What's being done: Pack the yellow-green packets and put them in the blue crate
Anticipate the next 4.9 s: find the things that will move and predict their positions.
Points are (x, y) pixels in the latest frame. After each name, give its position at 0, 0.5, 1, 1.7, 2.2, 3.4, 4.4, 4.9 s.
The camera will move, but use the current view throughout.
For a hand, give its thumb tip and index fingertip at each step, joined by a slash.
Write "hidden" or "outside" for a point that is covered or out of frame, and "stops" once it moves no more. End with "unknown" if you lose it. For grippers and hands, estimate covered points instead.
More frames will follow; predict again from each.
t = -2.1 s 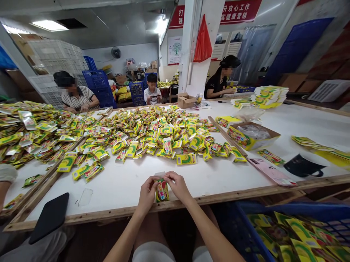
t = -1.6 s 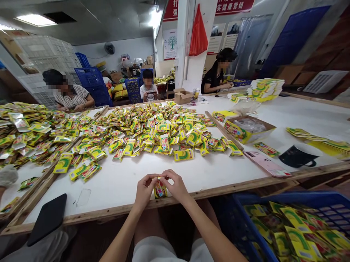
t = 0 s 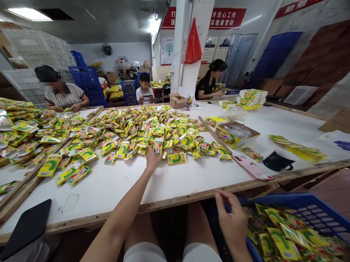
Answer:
yellow-green packet: (158, 147) (156, 186) (156, 189) (157, 190) (170, 186) hidden hidden hidden
yellow-green packet: hidden (157, 153) (157, 153) (157, 153) (157, 153) (153, 189) (154, 190) hidden
left hand: (163, 154)/(154, 146) (155, 188)/(150, 175) (153, 181)/(156, 179) (154, 177)/(155, 178) (156, 182)/(157, 176) (151, 183)/(151, 179) (151, 183)/(153, 180) (93, 147)/(85, 146)
right hand: (217, 194)/(216, 192) (160, 182)/(161, 173) (159, 177)/(158, 179) (157, 176)/(156, 177) (176, 179)/(174, 178) (157, 178)/(156, 179) (155, 180)/(153, 180) unknown

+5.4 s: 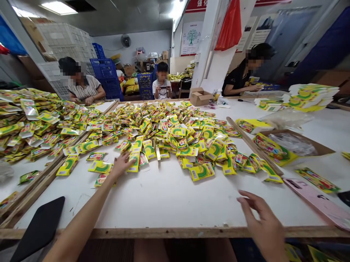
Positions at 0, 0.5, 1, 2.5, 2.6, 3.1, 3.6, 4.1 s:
yellow-green packet: (134, 161) (156, 190) (176, 205) (182, 223) (183, 226) outside hidden hidden
yellow-green packet: hidden hidden (154, 194) (154, 194) (154, 194) (160, 192) (181, 209) (182, 217)
yellow-green packet: (102, 180) (118, 205) (126, 223) stops
yellow-green packet: hidden (162, 171) (170, 178) stops
left hand: (135, 158)/(131, 151) (157, 186)/(155, 170) (179, 207)/(177, 192) (175, 203)/(176, 201) (176, 207)/(177, 203) (155, 198)/(158, 188) (173, 205)/(171, 188) (181, 207)/(178, 199)
right hand: (240, 199)/(239, 191) (175, 187)/(173, 185) (180, 202)/(180, 198) (184, 201)/(181, 202) (182, 205)/(178, 204) outside (185, 208)/(188, 195) (186, 199)/(184, 200)

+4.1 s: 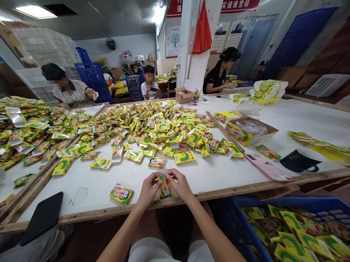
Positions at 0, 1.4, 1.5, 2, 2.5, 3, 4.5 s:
yellow-green packet: (121, 194) (122, 194) (125, 194) (144, 188) (157, 189) (157, 190) hidden
yellow-green packet: (156, 162) (156, 162) (156, 162) (156, 162) (156, 162) (156, 162) (160, 185)
left hand: (164, 181)/(162, 176) (122, 194)/(122, 182) (125, 192)/(123, 185) (140, 184)/(138, 181) (155, 185)/(153, 180) (155, 182)/(156, 180) (162, 181)/(157, 172)

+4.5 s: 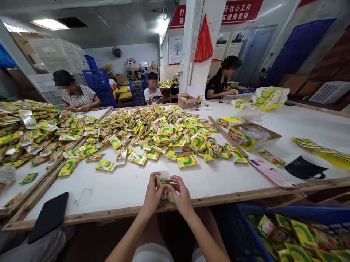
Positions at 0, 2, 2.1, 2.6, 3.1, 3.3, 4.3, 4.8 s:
yellow-green packet: (137, 159) (137, 157) (141, 161) (150, 179) (158, 178) (157, 181) (151, 187) (149, 185)
yellow-green packet: (153, 155) (153, 155) (154, 156) (172, 171) stops
left hand: (166, 183)/(161, 174) (148, 159)/(142, 154) (150, 164)/(145, 159) (140, 177)/(144, 175) (158, 185)/(158, 180) (159, 187)/(155, 176) (152, 182)/(152, 178) (150, 182)/(150, 179)

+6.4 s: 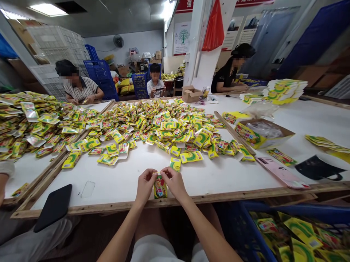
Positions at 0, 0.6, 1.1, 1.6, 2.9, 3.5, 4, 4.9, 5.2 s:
yellow-green packet: (160, 186) (252, 191) hidden hidden hidden hidden hidden hidden hidden
yellow-green packet: (175, 164) (174, 169) (177, 180) (172, 188) (233, 179) hidden hidden hidden hidden
yellow-green packet: (191, 156) (191, 156) (191, 156) (191, 156) (191, 156) (191, 157) (166, 180) (164, 188) (163, 186)
left hand: (157, 174)/(157, 174) (174, 175)/(167, 165) (173, 177)/(169, 172) (166, 179)/(167, 176) (162, 178)/(161, 173) (163, 180)/(163, 177) (169, 179)/(168, 177) (163, 178)/(163, 177) (161, 175)/(161, 175)
right hand: (162, 173)/(161, 175) (252, 194)/(252, 187) (179, 186)/(177, 176) (175, 178)/(173, 175) (229, 175)/(226, 172) (197, 156)/(198, 157) (175, 177)/(176, 169) (167, 178)/(165, 178) (166, 174)/(165, 175)

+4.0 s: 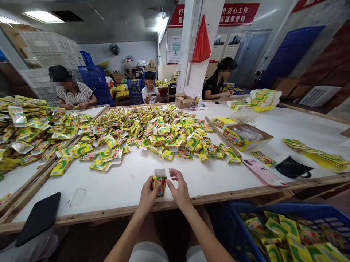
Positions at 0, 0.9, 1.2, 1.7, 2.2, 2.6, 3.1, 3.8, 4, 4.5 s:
yellow-green packet: (159, 183) (157, 191) (157, 189) (214, 183) hidden hidden hidden hidden hidden hidden
yellow-green packet: (168, 155) (168, 155) (168, 155) (168, 155) (169, 157) (167, 181) (164, 183) stops
left hand: (162, 182)/(161, 180) (155, 181)/(156, 180) (154, 178)/(154, 178) (158, 177)/(159, 171) (169, 160)/(168, 159) (160, 191)/(160, 191) (156, 184)/(152, 187) (156, 186)/(150, 191) (159, 189)/(152, 192) (158, 188)/(155, 185)
right hand: (168, 179)/(168, 171) (160, 181)/(158, 181) (159, 177)/(158, 178) (215, 184)/(215, 179) (209, 194)/(208, 193) (170, 176)/(170, 173) (167, 183)/(170, 175) (163, 188)/(170, 179) stops

